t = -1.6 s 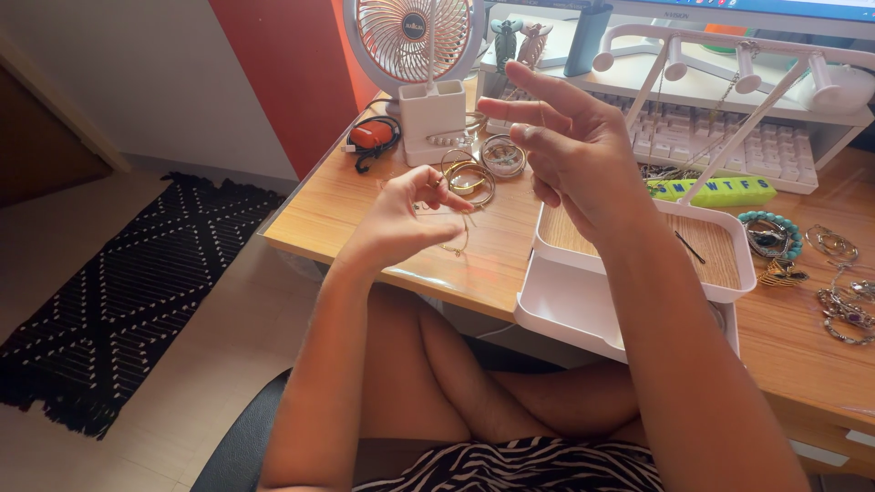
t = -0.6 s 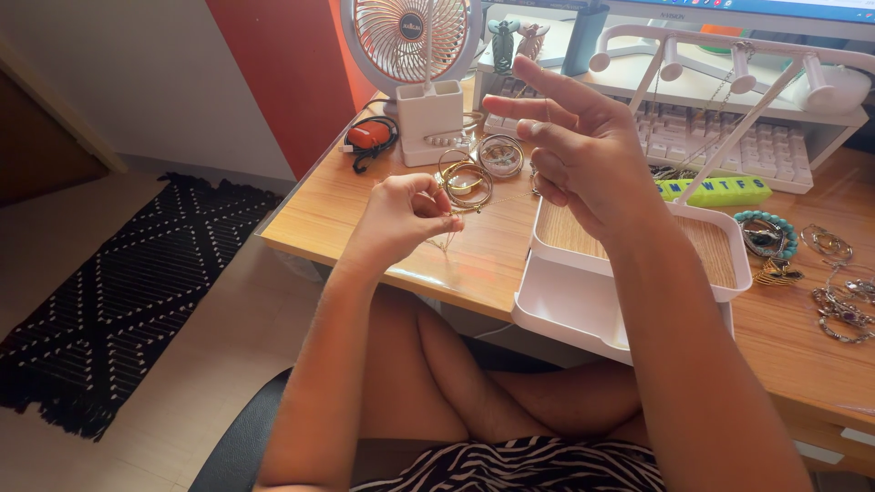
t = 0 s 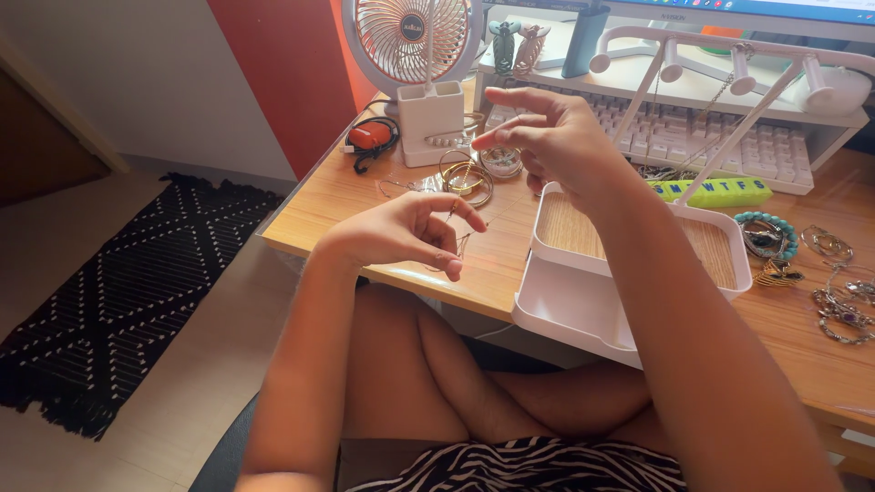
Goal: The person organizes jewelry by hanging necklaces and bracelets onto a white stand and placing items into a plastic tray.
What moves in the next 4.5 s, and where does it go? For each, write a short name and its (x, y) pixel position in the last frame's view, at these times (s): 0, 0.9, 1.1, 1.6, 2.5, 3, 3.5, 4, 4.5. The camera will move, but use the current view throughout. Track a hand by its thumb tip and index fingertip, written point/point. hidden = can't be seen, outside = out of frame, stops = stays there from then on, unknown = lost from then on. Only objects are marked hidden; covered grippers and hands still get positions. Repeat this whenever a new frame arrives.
thin gold necklace with pendant: (462, 235) (459, 230) (447, 232) (451, 233) (451, 229) (454, 226) (448, 225) (457, 216) (484, 247)
gold chain necklace: (458, 232) (445, 232) (434, 234) (437, 235) (441, 234) (439, 228) (436, 227) (427, 222) (419, 183)
left hand: (456, 272)/(486, 228) (463, 239)/(507, 156) (459, 226)/(494, 142) (458, 229)/(493, 142) (460, 230)/(499, 144) (463, 224)/(501, 134) (453, 215)/(490, 120) (439, 212)/(468, 109) (444, 236)/(455, 83)
right hand: (503, 135)/(493, 91) (492, 198)/(483, 186) (487, 229)/(476, 197) (477, 222)/(475, 217) (468, 179)/(478, 182) (475, 220)/(469, 203) (465, 209)/(463, 201) (478, 196)/(479, 203) (522, 179)/(514, 184)

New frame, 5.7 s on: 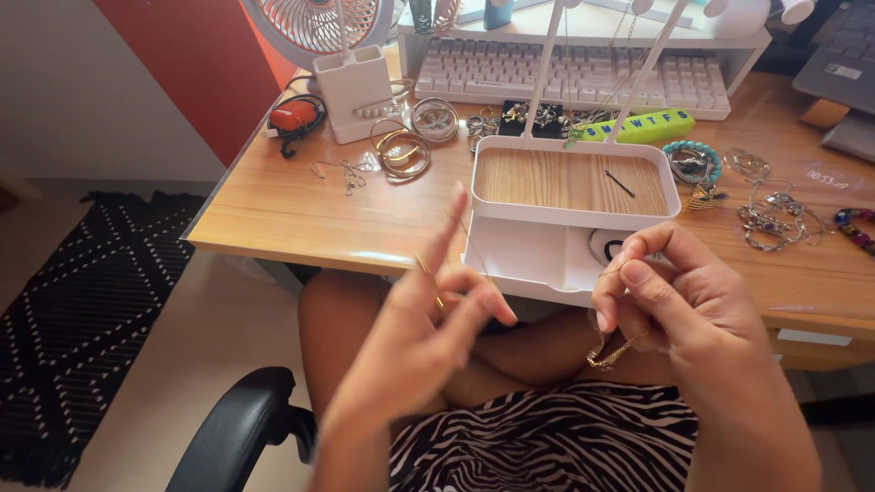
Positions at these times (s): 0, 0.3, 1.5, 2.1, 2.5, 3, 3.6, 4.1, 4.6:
thin gold necklace with pendant: (606, 350) (607, 352) (576, 326) (567, 295) (570, 333) (552, 325) (558, 325) (563, 310) (562, 312)
gold chain necklace: (431, 284) (416, 210) stops
left hand: (492, 301)/(453, 193) (435, 156)/(445, 113) (506, 293)/(517, 299) (488, 278)/(505, 262) (518, 311)/(539, 263) (546, 309)/(563, 261) (531, 306)/(540, 252) (552, 300)/(548, 282) (547, 302)/(542, 288)
right hand: (633, 270)/(624, 268) (629, 274)/(617, 274) (637, 250)/(628, 248) (724, 253)/(710, 259) (670, 275)/(661, 267) (601, 327)/(575, 273) (558, 310)/(561, 293) (584, 301)/(577, 290) (577, 318)/(573, 290)

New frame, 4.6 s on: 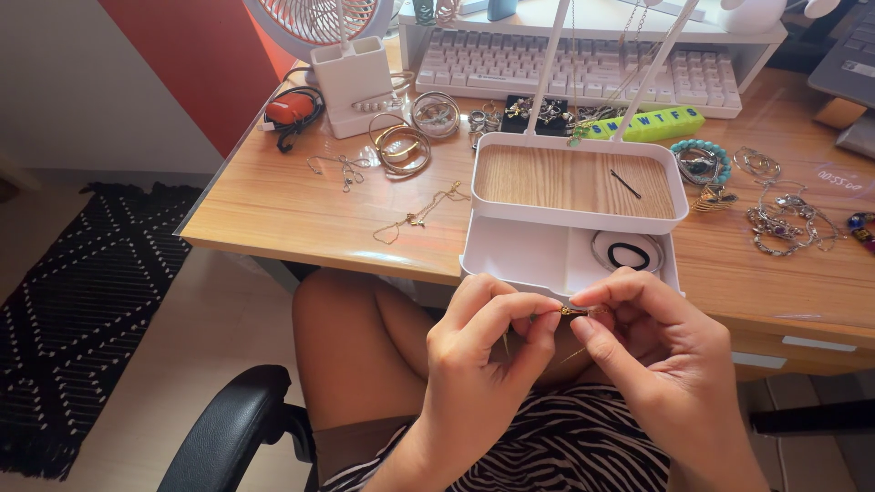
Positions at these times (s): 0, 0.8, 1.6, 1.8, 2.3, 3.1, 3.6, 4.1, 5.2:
thin gold necklace with pendant: (569, 325) (570, 330) (557, 335) (559, 337) (549, 313) (565, 329) (578, 282) (578, 334) (611, 267)
left hand: (554, 315)/(548, 302) (564, 331)/(559, 309) (585, 361)/(564, 284) (583, 349)/(557, 286) (570, 343)/(560, 288) (566, 268)/(565, 266) (574, 277)/(576, 257) (578, 278)/(580, 267) (547, 292)/(557, 282)
right hand: (583, 331)/(580, 301) (588, 322)/(586, 315) (576, 306)/(573, 287) (610, 306)/(597, 283) (596, 296)/(592, 280) (632, 262)/(609, 250) (611, 267)/(601, 264) (605, 286)/(614, 263) (687, 240)/(702, 249)

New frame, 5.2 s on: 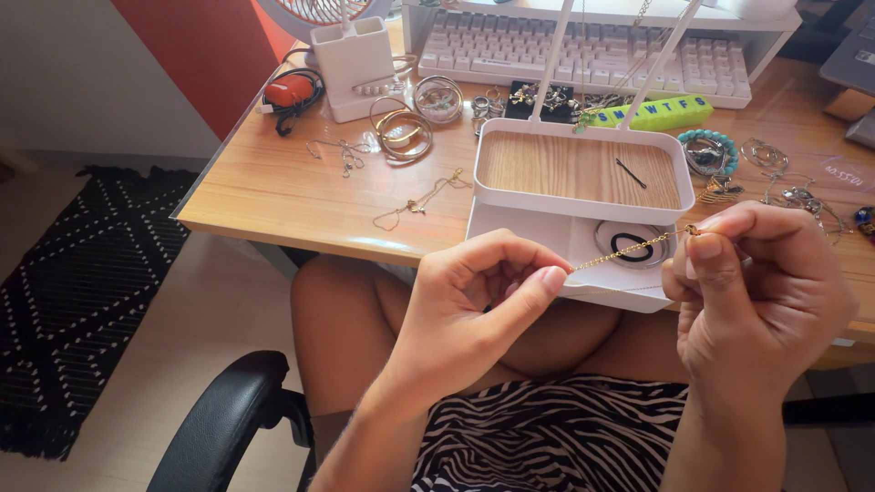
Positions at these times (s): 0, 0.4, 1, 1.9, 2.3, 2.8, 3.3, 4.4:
thin gold necklace with pendant: (622, 257) (588, 321) (579, 340) (568, 340) (594, 269) (650, 78) (617, 83) (606, 71)
left hand: (555, 281)/(565, 272) (568, 293)/(583, 288) (580, 280)/(600, 270) (576, 271)/(596, 262) (587, 193)/(604, 181) outside outside outside
right hand: (703, 230)/(718, 239) (685, 221)/(707, 224) (626, 290)/(655, 285) (619, 290)/(638, 284) (709, 215)/(714, 201) outside outside outside

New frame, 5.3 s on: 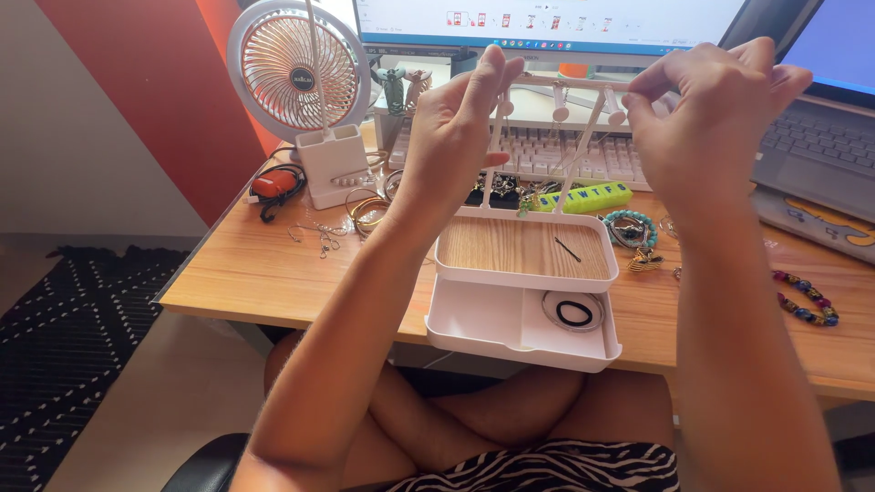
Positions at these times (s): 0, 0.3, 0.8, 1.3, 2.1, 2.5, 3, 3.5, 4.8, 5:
thin gold necklace with pendant: (526, 150) (524, 152) (519, 157) (512, 167) stops
gold chain necklace: (375, 284) (375, 284) (375, 284) (375, 284) (375, 284) (375, 284) (375, 284) (394, 268) (375, 275) (379, 284)
left hand: (490, 59)/(517, 61) (488, 70)/(510, 67) (488, 81)/(511, 81) (480, 102)/(502, 103) (376, 183)/(385, 186) (480, 156)/(474, 150) (395, 181)/(391, 171) (391, 277)/(383, 268) (401, 238)/(400, 226) (408, 247)/(403, 227)
right hand: (646, 111)/(641, 106) (636, 112)/(634, 111) (640, 121)/(637, 117) (642, 131)/(638, 124) (662, 201)/(660, 198) (581, 156)/(590, 156) (577, 173)/(587, 176) (511, 243)/(516, 234) (401, 285)/(412, 245) (409, 275)/(419, 251)

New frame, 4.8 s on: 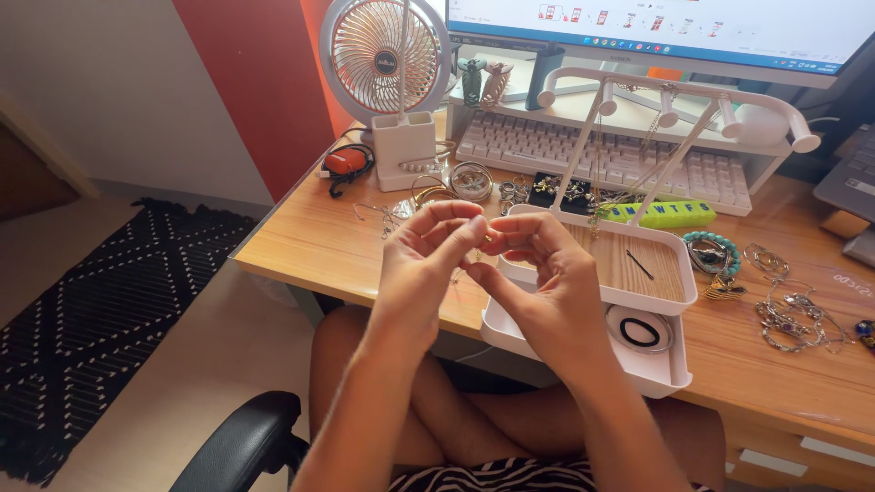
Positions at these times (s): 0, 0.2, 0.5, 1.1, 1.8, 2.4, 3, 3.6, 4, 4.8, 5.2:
gold chain necklace: (476, 253) (485, 262) (510, 251) (569, 296) (586, 323) (598, 335) (595, 335) (591, 341) (588, 333) (552, 358) (562, 356)
left hand: (478, 222)/(477, 211) (488, 232)/(483, 211) (498, 245)/(493, 214) (553, 313)/(553, 265) (574, 321)/(567, 310) (587, 343)/(580, 323) (584, 340)/(582, 345) (585, 327)/(580, 319) (562, 334)/(565, 315) (549, 321)/(569, 291) (542, 326)/(572, 260)
right hand: (472, 269)/(488, 231) (484, 260)/(496, 237) (519, 268)/(519, 253) (602, 302)/(586, 302) (610, 337)/(626, 311) (613, 344)/(608, 335) (621, 341)/(633, 330) (618, 338)/(629, 330) (681, 300)/(695, 300) (619, 332)/(633, 328) (613, 331)/(627, 323)

